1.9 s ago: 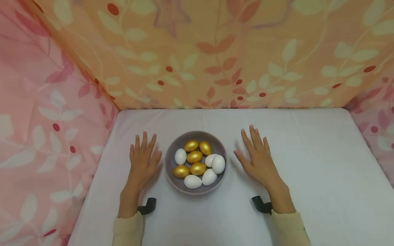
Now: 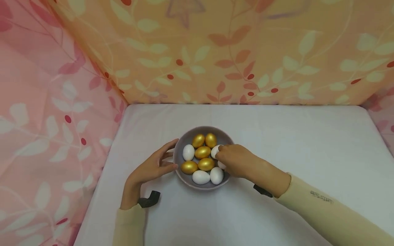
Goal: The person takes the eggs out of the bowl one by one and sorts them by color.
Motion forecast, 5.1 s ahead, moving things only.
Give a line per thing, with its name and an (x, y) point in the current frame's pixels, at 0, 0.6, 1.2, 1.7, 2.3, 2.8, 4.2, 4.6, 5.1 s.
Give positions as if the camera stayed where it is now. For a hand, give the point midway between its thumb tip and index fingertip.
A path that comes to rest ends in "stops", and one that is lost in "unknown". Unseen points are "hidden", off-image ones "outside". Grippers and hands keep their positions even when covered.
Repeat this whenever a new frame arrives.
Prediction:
white egg: (222, 163) (222, 159) (235, 138) (244, 135) (246, 141) (247, 142) hidden (246, 141) (246, 141)
right hand: (223, 168) (221, 163) (232, 139) (242, 136) (244, 141) (245, 141) (233, 137) (215, 150) (213, 159)

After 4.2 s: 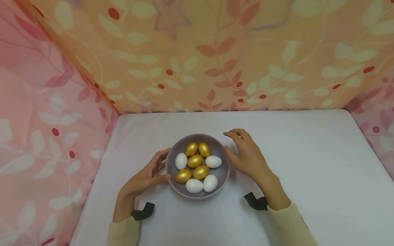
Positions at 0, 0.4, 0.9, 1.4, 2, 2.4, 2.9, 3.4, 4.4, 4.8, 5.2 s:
white egg: (214, 162) (214, 162) (209, 163) (211, 166) (212, 159) (218, 152) (239, 144) (248, 142) stops
right hand: (225, 143) (207, 157) (206, 166) (213, 169) (209, 163) (216, 155) (239, 145) (247, 142) (248, 145) (248, 143) (248, 141)

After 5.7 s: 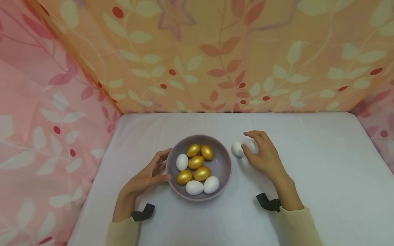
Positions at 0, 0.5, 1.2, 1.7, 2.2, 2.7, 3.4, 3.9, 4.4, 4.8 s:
white egg: (182, 162) (182, 162) (182, 162) (181, 167) (181, 165) (179, 166) (191, 156) (227, 141) (253, 138) (264, 138)
right hand: (244, 141) (219, 142) (183, 159) (180, 171) (178, 166) (177, 168) (185, 158) (224, 143) (252, 138) (263, 137)

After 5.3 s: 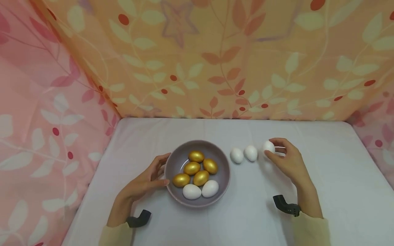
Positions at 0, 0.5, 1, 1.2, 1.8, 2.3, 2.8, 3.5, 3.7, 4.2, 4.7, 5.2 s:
white egg: (268, 148) (265, 151) (264, 152) stops
white egg: (192, 191) (192, 191) (192, 191) (192, 191) (192, 191) (192, 191) (192, 191) (189, 193) (189, 193) (190, 194) (190, 193) (201, 177)
right hand: (268, 147) (264, 149) (261, 150) (262, 148) (262, 144) (233, 144) (196, 170) (185, 196) (189, 197) (189, 197) (190, 196) (198, 182)

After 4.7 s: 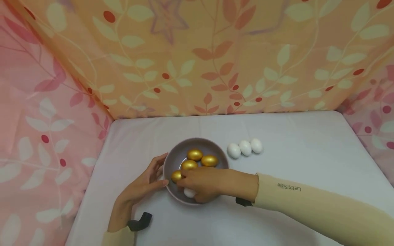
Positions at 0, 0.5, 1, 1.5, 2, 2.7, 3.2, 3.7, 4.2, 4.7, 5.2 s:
white egg: (190, 192) (199, 175) (212, 159) (225, 150) (250, 139) (270, 137) (270, 140) (268, 143) stops
right hand: (189, 195) (196, 180) (210, 161) (223, 152) (249, 139) (268, 135) (268, 138) (267, 141) (270, 137) (266, 135) (254, 137)

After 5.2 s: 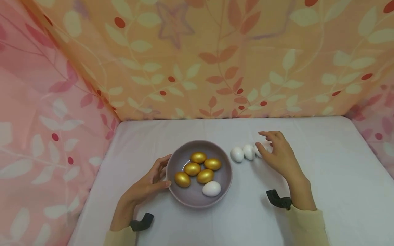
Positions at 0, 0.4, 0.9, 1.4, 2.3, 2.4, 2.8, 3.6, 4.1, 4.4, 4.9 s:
white egg: (212, 189) (212, 189) (212, 189) (212, 189) (206, 192) (206, 191) (206, 186) (223, 164) (239, 154) (254, 143) (276, 141)
right hand: (258, 140) (241, 144) (211, 160) (202, 183) (208, 195) (207, 195) (205, 191) (221, 166) (239, 156) (254, 145) (275, 140)

